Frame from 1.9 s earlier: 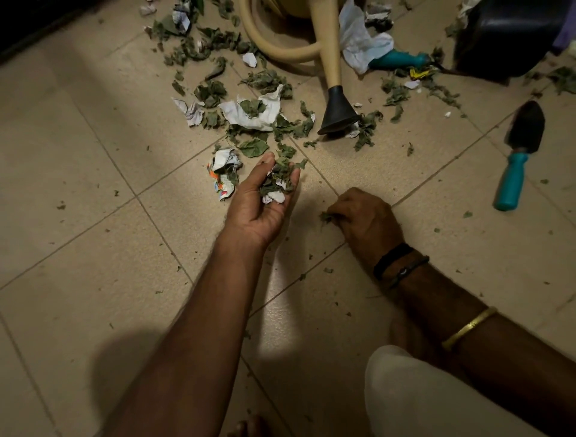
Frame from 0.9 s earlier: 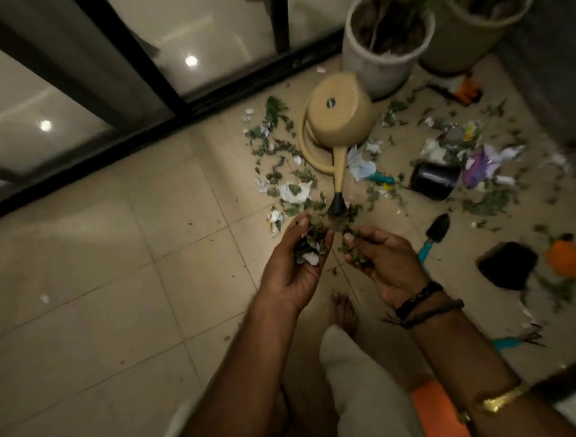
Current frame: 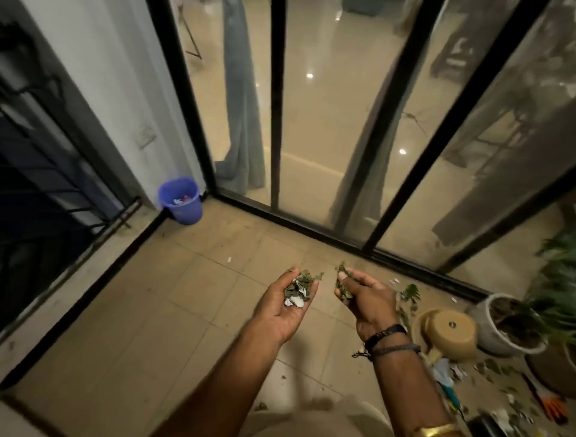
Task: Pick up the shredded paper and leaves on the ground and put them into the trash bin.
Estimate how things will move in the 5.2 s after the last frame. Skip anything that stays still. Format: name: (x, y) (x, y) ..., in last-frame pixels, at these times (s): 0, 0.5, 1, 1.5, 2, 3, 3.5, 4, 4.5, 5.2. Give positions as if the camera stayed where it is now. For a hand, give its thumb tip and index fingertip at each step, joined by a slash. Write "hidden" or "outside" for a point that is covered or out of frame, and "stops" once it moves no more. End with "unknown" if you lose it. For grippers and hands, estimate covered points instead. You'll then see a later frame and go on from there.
handful of dried leaves and paper scraps: (299, 288) (178, 221) (119, 154) (127, 147) (166, 178) hidden hidden hidden hidden hidden
small clump of dried leaves: (343, 284) (210, 207) (151, 143) (151, 145) (176, 172) hidden hidden hidden hidden hidden
left hand: (306, 272)/(305, 272) (178, 208)/(180, 205) (117, 147)/(118, 141) (128, 142)/(129, 140) (164, 170)/(168, 176) (159, 116)/(155, 116) (168, 140)/(169, 143) (239, 213)/(239, 217) (351, 257)/(350, 259) (417, 314)/(418, 321)
right hand: (337, 279)/(342, 272) (204, 203)/(206, 200) (146, 141)/(145, 139) (147, 143)/(148, 143) (174, 172)/(174, 170) (167, 122)/(168, 121) (172, 155)/(177, 153) (240, 230)/(246, 230) (354, 276)/(361, 276) (423, 339)/(427, 340)

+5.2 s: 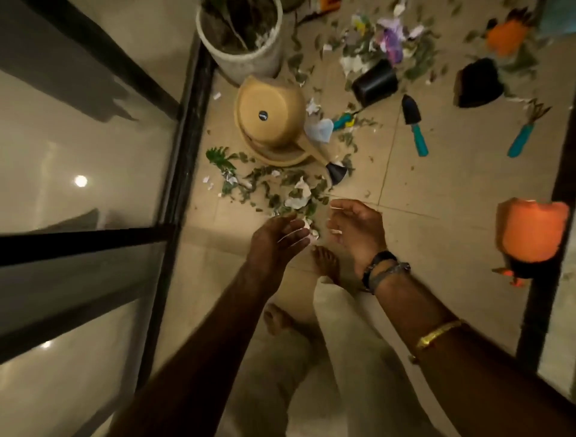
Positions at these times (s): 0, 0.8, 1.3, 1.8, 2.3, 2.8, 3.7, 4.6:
bunch of colorful paper scraps and leaves: (311, 231) (311, 231) (311, 231) (306, 224) (299, 224) (289, 223) (265, 221) (258, 224)
crumpled white paper with leaves: (299, 195) (299, 195) (299, 195) (299, 195) (299, 195) (299, 195) (301, 193) (271, 211)
left hand: (288, 222)/(298, 220) (297, 207)/(303, 202) (302, 206)/(313, 205) (275, 213)/(278, 217) (289, 220)/(296, 220) (285, 214)/(295, 211) (257, 214)/(260, 215) (251, 216)/(255, 216)
right hand: (333, 216)/(330, 206) (323, 199)/(320, 197) (312, 214)/(303, 210) (300, 231)/(311, 215) (296, 224)/(297, 217) (286, 222)/(288, 219) (306, 195)/(300, 188) (275, 210)/(268, 200)

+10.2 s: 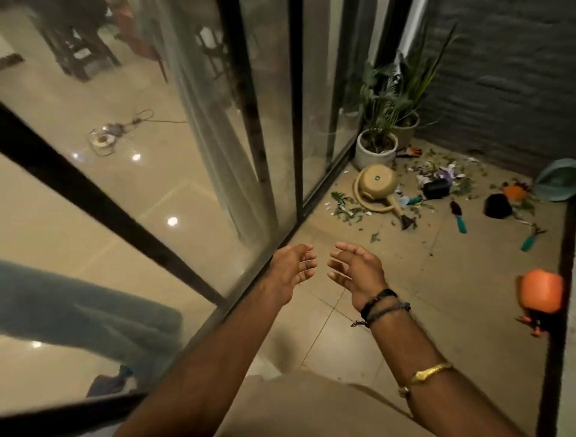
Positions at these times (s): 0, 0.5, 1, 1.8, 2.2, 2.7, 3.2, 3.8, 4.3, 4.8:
left hand: (312, 248)/(313, 249) (370, 174)/(372, 176) (408, 145)/(409, 149) (383, 204)/(386, 205) (372, 218)/(374, 219) (365, 219)/(367, 217) (364, 212)/(366, 215) (353, 211)/(353, 210) (347, 209)/(348, 210) (345, 210)/(346, 210)
right hand: (336, 254)/(335, 246) (386, 171)/(386, 170) (427, 146)/(426, 146) (397, 213)/(396, 215) (383, 224)/(382, 223) (376, 232)/(383, 233) (363, 213)/(366, 212) (361, 219)/(364, 213) (355, 215)/(356, 212) (352, 216)/(356, 211)

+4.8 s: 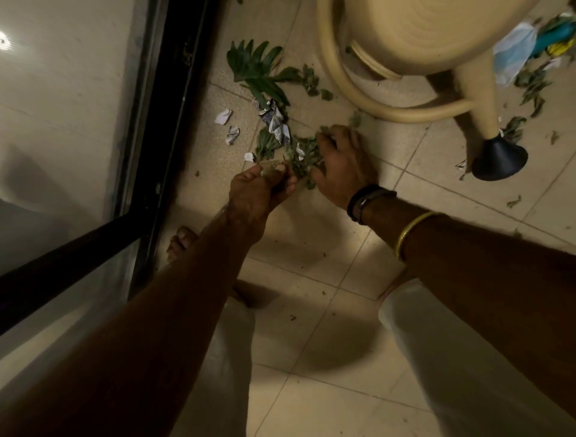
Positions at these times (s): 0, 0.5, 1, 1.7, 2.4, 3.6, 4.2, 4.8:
pile of shredded leaves with paper bits: (304, 157) (302, 165) (310, 179) (314, 184) hidden hidden outside outside
left hand: (283, 173)/(288, 170) (277, 177)/(282, 171) (267, 177)/(267, 170) (302, 198)/(315, 187) unknown
right hand: (312, 166)/(325, 133) (310, 165)/(310, 133) (337, 215)/(351, 155) (314, 197)/(313, 178) unknown

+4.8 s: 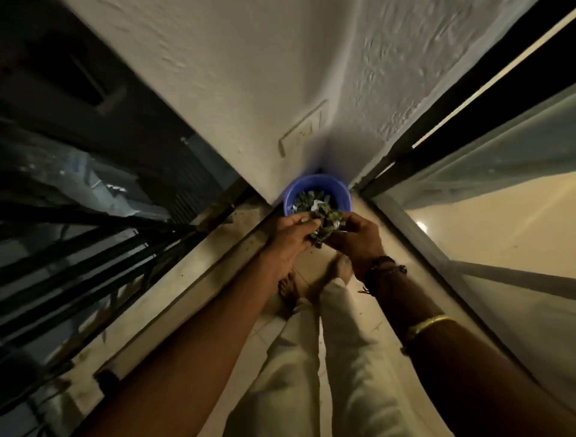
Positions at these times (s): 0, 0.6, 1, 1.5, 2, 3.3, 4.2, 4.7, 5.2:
pile of shredded leaves with paper bits: (325, 225) (318, 209) (318, 209) (318, 209) (318, 209) hidden hidden hidden hidden
left hand: (318, 224)/(317, 217) (318, 188)/(327, 185) (344, 161)/(351, 167) (405, 277)/(416, 288) outside outside outside outside outside
right hand: (326, 236)/(329, 221) (347, 197)/(348, 187) (395, 177)/(396, 166) (457, 354)/(467, 343) outside outside outside outside outside

